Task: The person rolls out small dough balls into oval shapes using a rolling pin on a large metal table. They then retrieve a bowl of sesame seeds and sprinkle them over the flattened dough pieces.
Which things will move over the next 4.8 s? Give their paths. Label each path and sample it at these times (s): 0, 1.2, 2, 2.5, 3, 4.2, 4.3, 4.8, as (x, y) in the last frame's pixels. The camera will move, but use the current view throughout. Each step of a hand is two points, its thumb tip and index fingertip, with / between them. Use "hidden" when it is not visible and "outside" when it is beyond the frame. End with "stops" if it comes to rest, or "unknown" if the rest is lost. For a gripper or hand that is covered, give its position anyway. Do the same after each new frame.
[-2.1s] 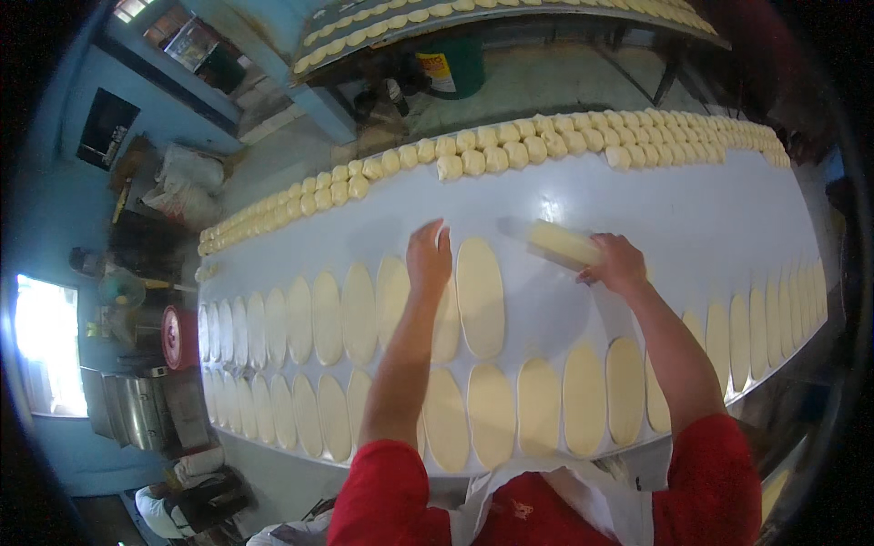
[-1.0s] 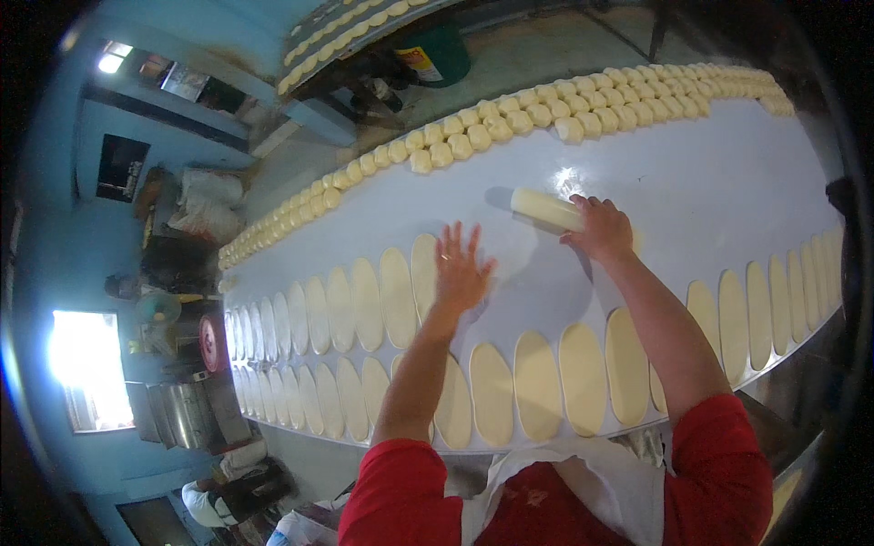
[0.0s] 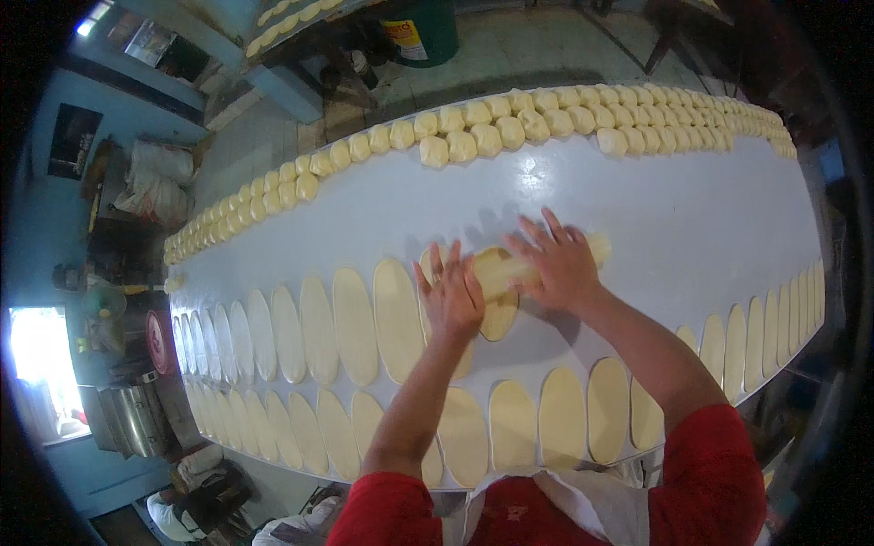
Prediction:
cream plastic rolling pin: (533, 265) (599, 261) (637, 232) (637, 240) (572, 287) (581, 342) (577, 338) (570, 218)
pale dough piece: (434, 152) (434, 152) (498, 274) (522, 284) (545, 294) (551, 311) (547, 305) (541, 284)
left hand: (471, 269)/(465, 255) (435, 258)/(430, 247) (489, 262)/(473, 257) (562, 279)/(550, 237) (508, 288)/(506, 275) (544, 368)/(526, 344) (542, 373)/(524, 349) (473, 156)/(463, 124)
right hand: (511, 274)/(511, 232) (601, 295)/(612, 247) (639, 262)/(653, 226) (640, 269)/(649, 230) (572, 301)/(567, 255) (589, 358)/(586, 320) (594, 352)/(586, 306) (571, 251)/(571, 208)

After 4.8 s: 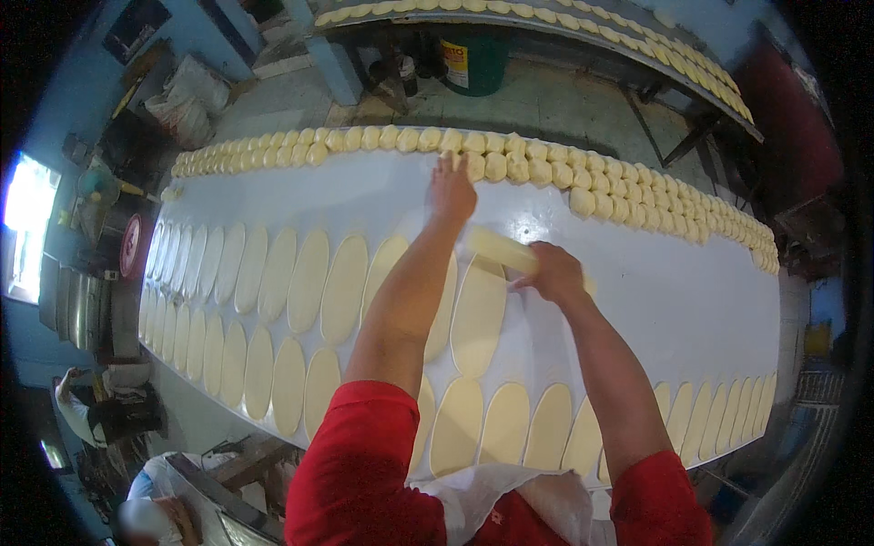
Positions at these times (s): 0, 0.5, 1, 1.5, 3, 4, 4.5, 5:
cream plastic rolling pin: (529, 262) (624, 296) (619, 304) (557, 323) (551, 372) (645, 293) (642, 298) (594, 320)
pale dough piece: (452, 164) (444, 211) (521, 316) (529, 321) (527, 325) (527, 311) stops
pale dough piece: (583, 203) (583, 203) (583, 203) (583, 203) (583, 203) (560, 275) (569, 299) (578, 325)
left hand: (464, 183)/(467, 153) (449, 220)/(435, 210) (533, 296)/(515, 268) (497, 306)/(502, 296) (510, 390)/(501, 363) (553, 269)/(537, 266) (584, 323)/(578, 284) (539, 298)/(537, 284)
right hand: (520, 290)/(533, 255) (607, 310)/(631, 282) (604, 320)/(623, 292) (548, 348)/(552, 306) (544, 391)/(550, 349) (632, 310)/(651, 284) (630, 317)/(645, 289) (578, 333)/(584, 292)

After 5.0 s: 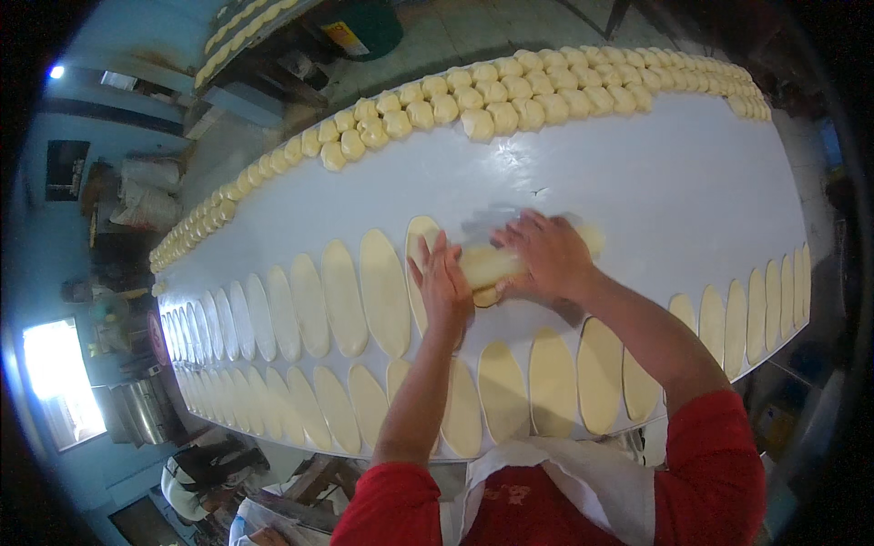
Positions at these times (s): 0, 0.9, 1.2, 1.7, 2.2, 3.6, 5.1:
cream plastic rolling pin: (524, 255) (523, 257) (529, 318) (614, 205) (632, 195) (559, 215) (664, 197)
pale dough piece: (483, 277) (480, 255) (490, 286) (503, 281) stops
pale dough piece: (478, 126) (478, 126) (478, 126) (477, 124) (495, 214) (537, 244) (571, 259)
left hand: (449, 254)/(448, 238) (462, 242)/(453, 221) (479, 352)/(467, 324) (473, 152)/(469, 132) (486, 208)/(469, 208) (495, 200)/(483, 182) (497, 134)/(494, 114)
right hand: (504, 278)/(499, 229) (501, 280)/(513, 245) (542, 339)/(537, 295) (618, 239)/(633, 196) (634, 224)/(646, 187) (548, 212)/(546, 169) (665, 226)/(678, 187)

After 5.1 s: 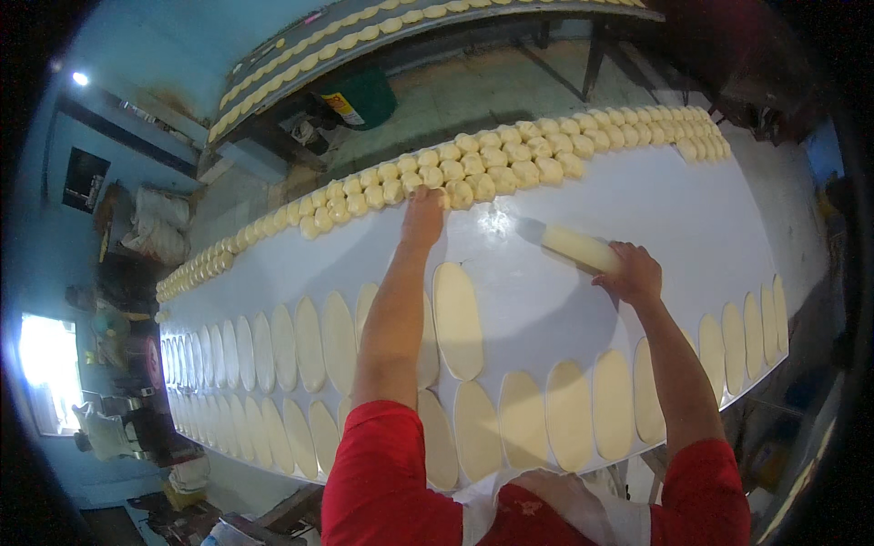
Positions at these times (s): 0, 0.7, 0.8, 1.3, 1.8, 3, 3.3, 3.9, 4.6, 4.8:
cream plastic rolling pin: (597, 257) (588, 261) (588, 263) (533, 291) (522, 243) (527, 258) (574, 238) (624, 243) (581, 292) (575, 275)
pale dough piece: (440, 199) (472, 255) (477, 263) (502, 310) (496, 290) (504, 316) (513, 308) stops
pale dough piece: (460, 194) (460, 194) (460, 194) (460, 194) (460, 194) (460, 194) (461, 192) (544, 301) (554, 300) (557, 295)
left hand: (440, 212)/(438, 194) (507, 290)/(484, 271) (520, 297)/(503, 266) (469, 293)/(465, 279) (458, 226)/(453, 214) (466, 238)/(455, 216) (462, 205)/(462, 180) (535, 295)/(512, 294) (515, 303)/(520, 288) (519, 277)/(515, 266)
right hand: (597, 285)/(613, 245) (593, 288)/(602, 251) (591, 291)/(599, 253) (526, 296)/(521, 256) (505, 233)/(510, 197) (531, 289)/(526, 244) (573, 269)/(581, 230) (620, 264)/(630, 235) (584, 322)/(572, 277) (562, 281)/(557, 240)

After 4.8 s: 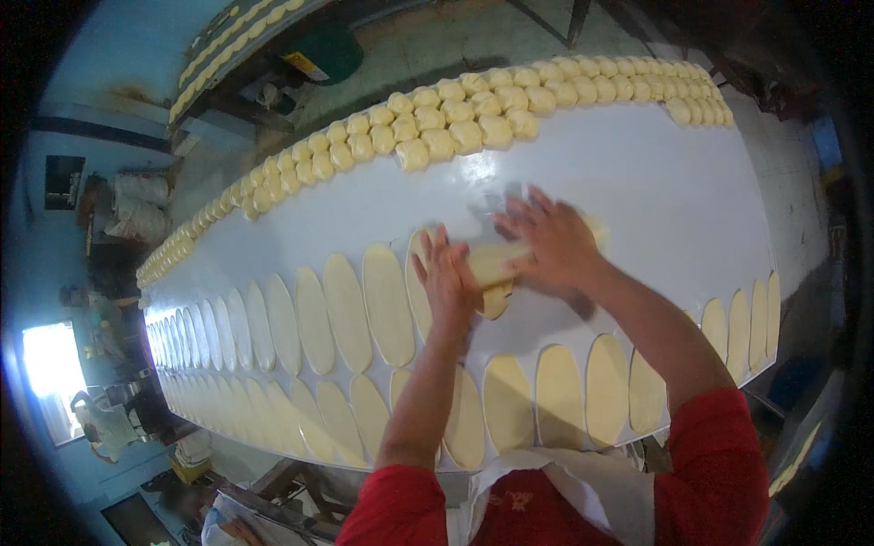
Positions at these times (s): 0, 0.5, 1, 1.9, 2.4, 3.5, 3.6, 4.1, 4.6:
cream plastic rolling pin: (526, 255) (497, 210) (536, 301) (611, 230) (612, 231) (629, 218) (623, 225) (571, 229) (552, 197)
pale dough piece: (494, 284) (484, 264) (492, 292) (493, 288) (496, 296) (507, 292) stops
pale dough piece: (412, 154) (412, 154) (412, 154) (412, 154) (412, 154) hidden hidden (548, 264) (542, 256)
left hand: (460, 256)/(458, 241) (441, 178)/(431, 162) (486, 308)/(470, 281) (535, 342)/(514, 301) (492, 242)/(482, 213) (560, 244)/(543, 211) (570, 253)/(548, 212) (500, 218)/(490, 201) (485, 148)/(471, 135)
right hand: (507, 263)/(504, 214) (489, 176)/(499, 142) (528, 323)/(533, 279) (610, 260)/(628, 216) (610, 262)/(630, 219) (632, 245)/(641, 206) (626, 257)/(631, 212) (557, 223)/(555, 177) (541, 171)/(544, 136)

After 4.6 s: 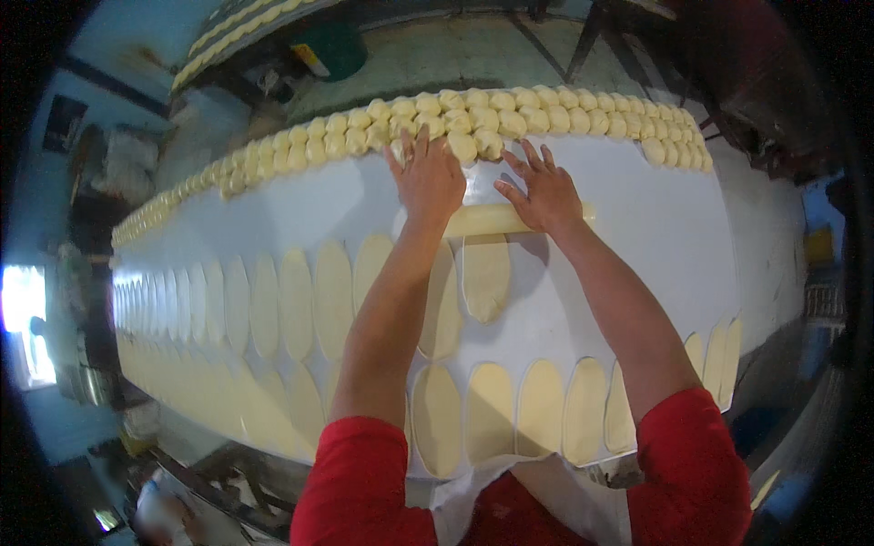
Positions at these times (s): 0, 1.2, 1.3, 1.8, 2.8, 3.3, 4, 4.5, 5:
cream plastic rolling pin: (508, 218) (619, 265) (618, 260) (620, 265) (620, 260) (567, 284) (559, 215) (574, 305) (567, 283)
pale dough piece: (486, 273) (493, 304) (494, 297) (504, 285) stops
pale dough piece: (405, 155) (405, 155) (405, 155) (402, 156) (537, 287) (530, 289) (529, 269) stops
left hand: (449, 163)/(440, 149) (515, 350)/(495, 318) (521, 346)/(493, 311) (411, 180)/(410, 154) (549, 263)/(530, 237) (497, 295)/(507, 278) (499, 174)/(487, 156) (530, 309)/(513, 285) (519, 299)/(506, 269)
right hand: (500, 192)/(510, 159) (612, 292)/(633, 251) (613, 288)/(636, 250) (610, 291)/(636, 254) (613, 281)/(626, 246) (573, 313)/(566, 267) (546, 186)/(552, 154) (563, 321)/(571, 284) (569, 306)/(571, 254)

